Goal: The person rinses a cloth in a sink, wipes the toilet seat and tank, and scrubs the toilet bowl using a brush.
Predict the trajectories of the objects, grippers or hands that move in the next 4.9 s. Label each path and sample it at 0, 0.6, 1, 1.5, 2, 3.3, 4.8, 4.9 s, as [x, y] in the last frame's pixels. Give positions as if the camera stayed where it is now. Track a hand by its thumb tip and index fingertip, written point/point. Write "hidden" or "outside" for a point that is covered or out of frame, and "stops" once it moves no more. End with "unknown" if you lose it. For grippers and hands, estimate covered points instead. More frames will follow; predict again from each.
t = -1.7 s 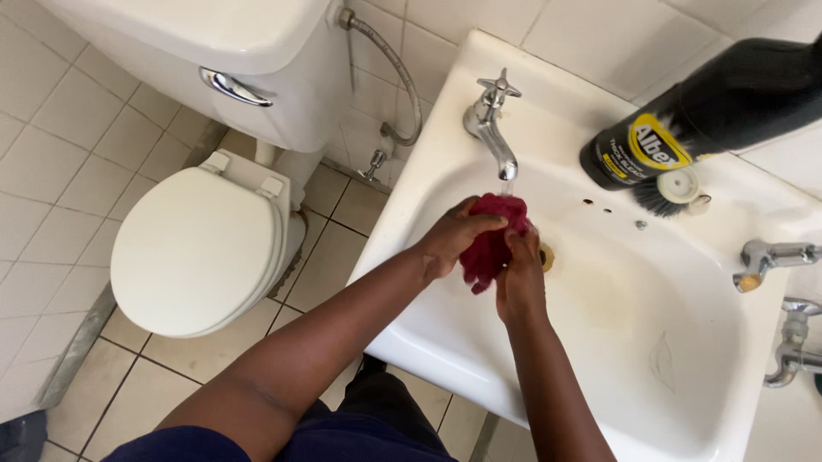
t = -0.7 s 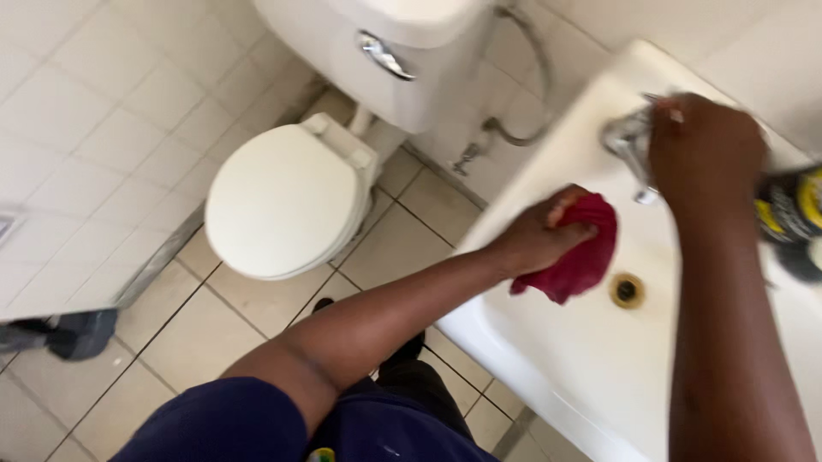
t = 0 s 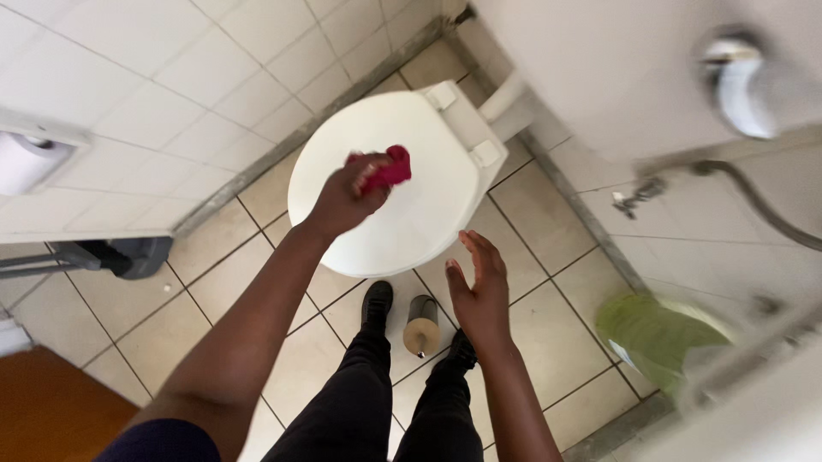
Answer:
red cloth: [387, 169] [417, 136] [325, 214] [395, 83] [482, 150] [467, 48] outside outside
left hand: [393, 191]/[396, 167] [425, 188]/[432, 165] [358, 242]/[349, 216] [436, 108]/[431, 82] [493, 187]/[495, 177] outside outside outside
right hand: [453, 262]/[463, 233] [436, 241]/[461, 203] [443, 235]/[447, 199] [469, 241]/[478, 210] [472, 238]/[479, 216] [517, 223]/[526, 204] [496, 26]/[473, 15] [502, 1]/outside

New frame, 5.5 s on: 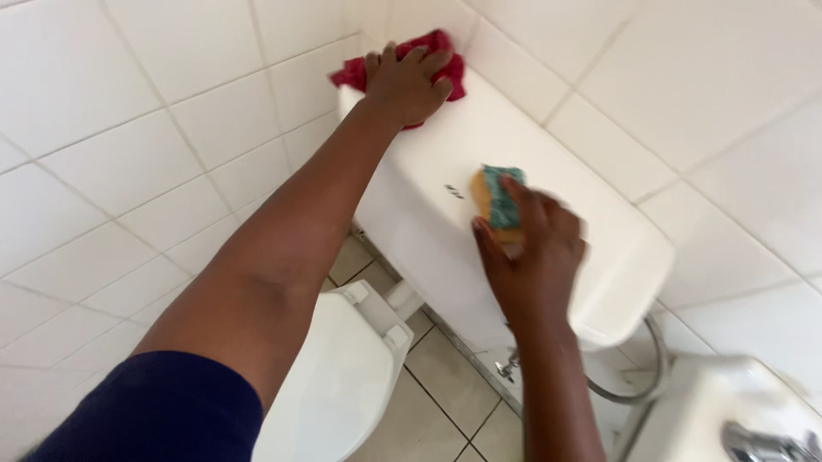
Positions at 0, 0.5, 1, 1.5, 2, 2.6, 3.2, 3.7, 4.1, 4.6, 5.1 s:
red cloth: [408, 67] [582, 219] [431, 151] [448, 197] [550, 303] [515, 340] [536, 368] [574, 343] [500, 353] [438, 307] [399, 275]
yellow and green sponge: [500, 200] [695, 253] [608, 216] [589, 207] [589, 207] [589, 207] [589, 207] [589, 207] hidden hidden hidden
left hand: [447, 87]/[450, 47] [639, 292]/[643, 252] [454, 205]/[465, 177] [469, 258]/[479, 214] [551, 367]/[572, 344] [522, 382]/[533, 362] [504, 406]/[537, 399] [430, 344]/[448, 327] [424, 342]/[425, 325] [363, 332]/[362, 311] [373, 278]/[356, 247]
right hand: [484, 221]/[515, 180] [710, 276]/[733, 260] [617, 233]/[639, 209] [637, 296]/[671, 289] [536, 389]/[560, 367] [536, 390]/[528, 357] [525, 388]/[545, 359] [551, 332]/[569, 319] [519, 344]/[513, 327] [464, 294]/[459, 276] [425, 281]/[415, 261]

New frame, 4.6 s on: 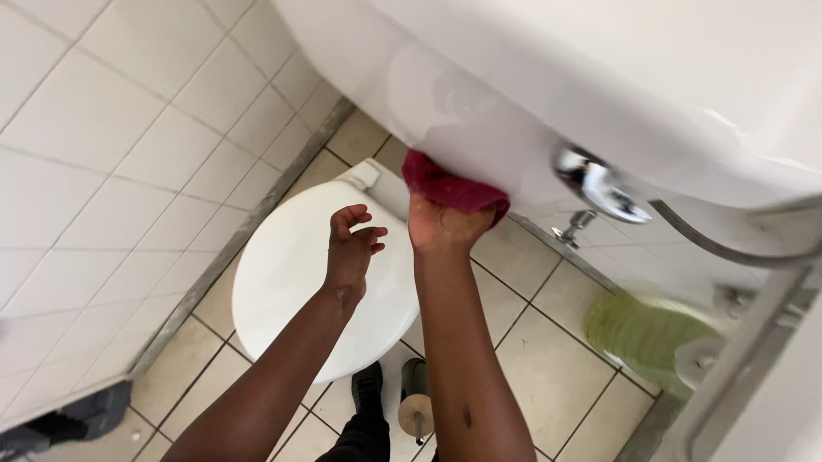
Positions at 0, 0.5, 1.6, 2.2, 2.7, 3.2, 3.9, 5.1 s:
red cloth: [453, 187] [383, 149] [333, 274] [386, 172] [403, 194] [396, 202] [444, 252] [464, 307]
left hand: [371, 236]/[366, 212] [332, 159]/[319, 125] [324, 273]/[314, 259] [370, 227]/[353, 203] [373, 234]/[358, 205] [372, 242]/[359, 211] [351, 262]/[331, 232] [278, 321]/[234, 280]
right hand: [489, 162]/[478, 138] [418, 150]/[401, 125] [370, 296]/[377, 277] [392, 186]/[392, 157] [412, 213]/[407, 186] [413, 215]/[400, 204] [439, 279]/[444, 267] [445, 336]/[477, 298]

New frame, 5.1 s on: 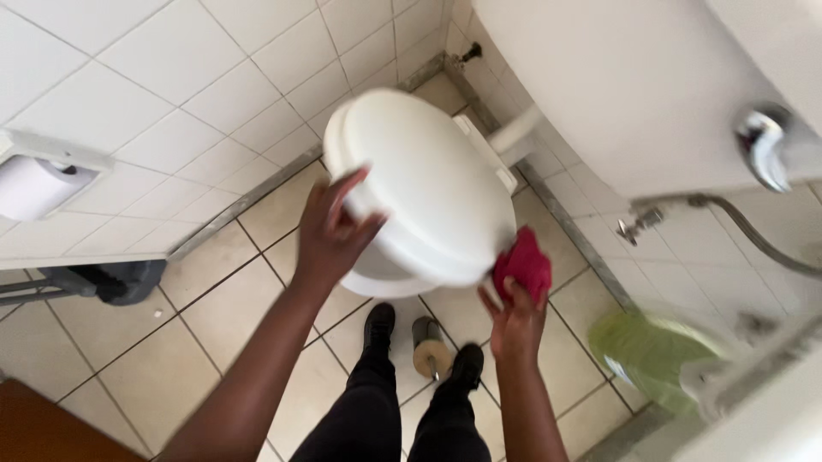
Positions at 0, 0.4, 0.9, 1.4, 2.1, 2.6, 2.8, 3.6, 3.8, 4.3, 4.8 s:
red cloth: [523, 267] [571, 249] [641, 318] outside outside outside outside outside outside outside hidden
white toilet lid and seat: [421, 187] [506, 114] [531, 128] [507, 119] stops
toilet brush with wooden disc: [432, 358] [432, 358] [432, 358] [432, 358] [432, 358] [432, 358] [432, 358] [421, 365] [424, 373] [368, 387] [379, 254]
left hand: [385, 217]/[361, 168] [545, 70]/[508, 1] [576, 76]/[554, 17] outside outside [439, 349]/[438, 343] [412, 363]/[402, 357] [432, 382]/[437, 385] [430, 381]/[436, 394] [357, 413]/[361, 384] [388, 268]/[389, 268]
right hand: [505, 284]/[534, 264] [561, 272]/[592, 249] [659, 363]/[683, 320] outside outside [487, 444]/[478, 416] [453, 396]/[441, 374] [439, 382]/[427, 372] [446, 382]/[433, 376] [420, 369]/[410, 378] [407, 295]/[399, 292]

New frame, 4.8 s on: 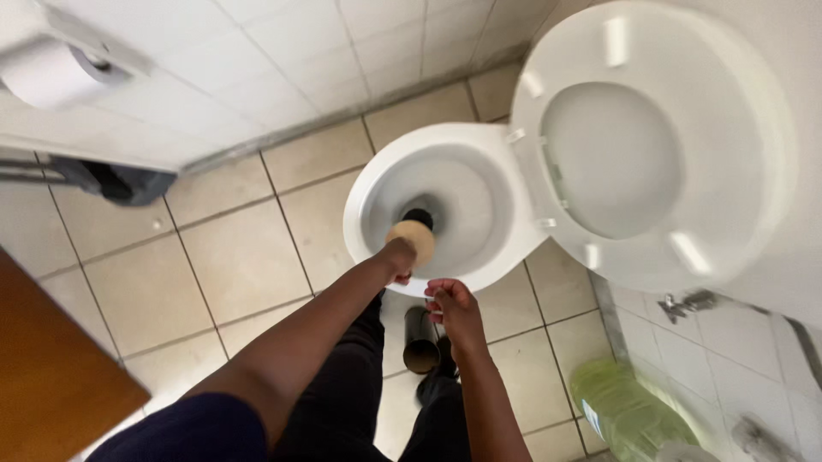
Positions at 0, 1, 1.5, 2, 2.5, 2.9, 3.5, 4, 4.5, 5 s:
toilet brush with wooden disc: [410, 241] [411, 224] [404, 239] [420, 232] [384, 216] [444, 249] [421, 261] [432, 259] [463, 271] [439, 257]
left hand: [415, 258]/[415, 258] [415, 227]/[419, 228] [408, 237]/[411, 238] [428, 239]/[429, 245] [380, 230]/[376, 222] [422, 259]/[423, 256] [423, 283]/[418, 260] [389, 262]/[391, 250] [378, 236]/[384, 222] [366, 240]/[373, 225]
right hand: [435, 295]/[427, 290] [442, 255]/[435, 251] [453, 250]/[447, 246] [457, 257]/[451, 253] [457, 256]/[451, 252] [467, 262]/[464, 256] [435, 275]/[424, 278] [429, 260]/[436, 267] [462, 277]/[464, 270] [438, 265]/[441, 261]

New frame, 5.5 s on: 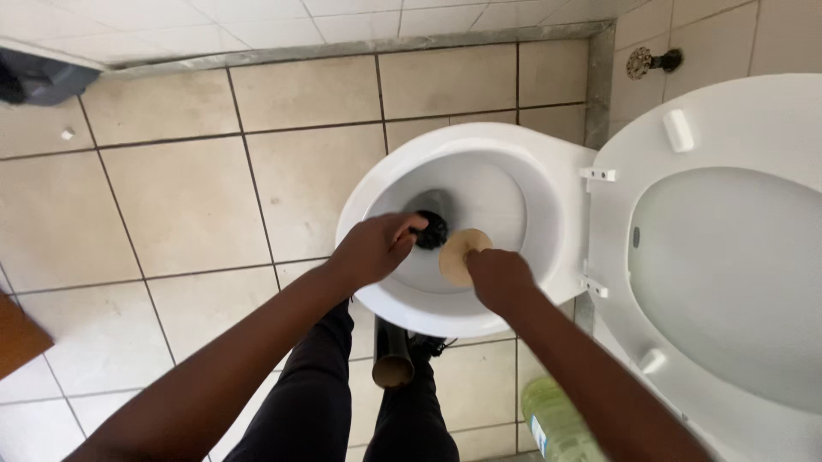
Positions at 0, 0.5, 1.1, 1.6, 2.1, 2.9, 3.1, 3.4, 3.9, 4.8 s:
toilet brush with wooden disc: [465, 257] [537, 267] [469, 269] [468, 267] [467, 261] [466, 228] [475, 218] [501, 259] [482, 280] [489, 243]
left hand: [413, 238]/[423, 220] [413, 200]/[424, 182] [436, 217]/[444, 198] [453, 234]/[458, 217] [452, 236]/[457, 218] [436, 241]/[458, 213] [430, 246]/[454, 219] [432, 246]/[460, 217] [413, 245]/[445, 210] [417, 259]/[437, 217]
right hand: [460, 265]/[461, 257] [471, 264]/[469, 256] [481, 288]/[479, 281] [481, 289]/[476, 274] [475, 284]/[477, 265] [458, 247]/[463, 232] [470, 232]/[471, 216] [505, 281]/[499, 259] [486, 300]/[485, 277] [493, 286]/[486, 253]

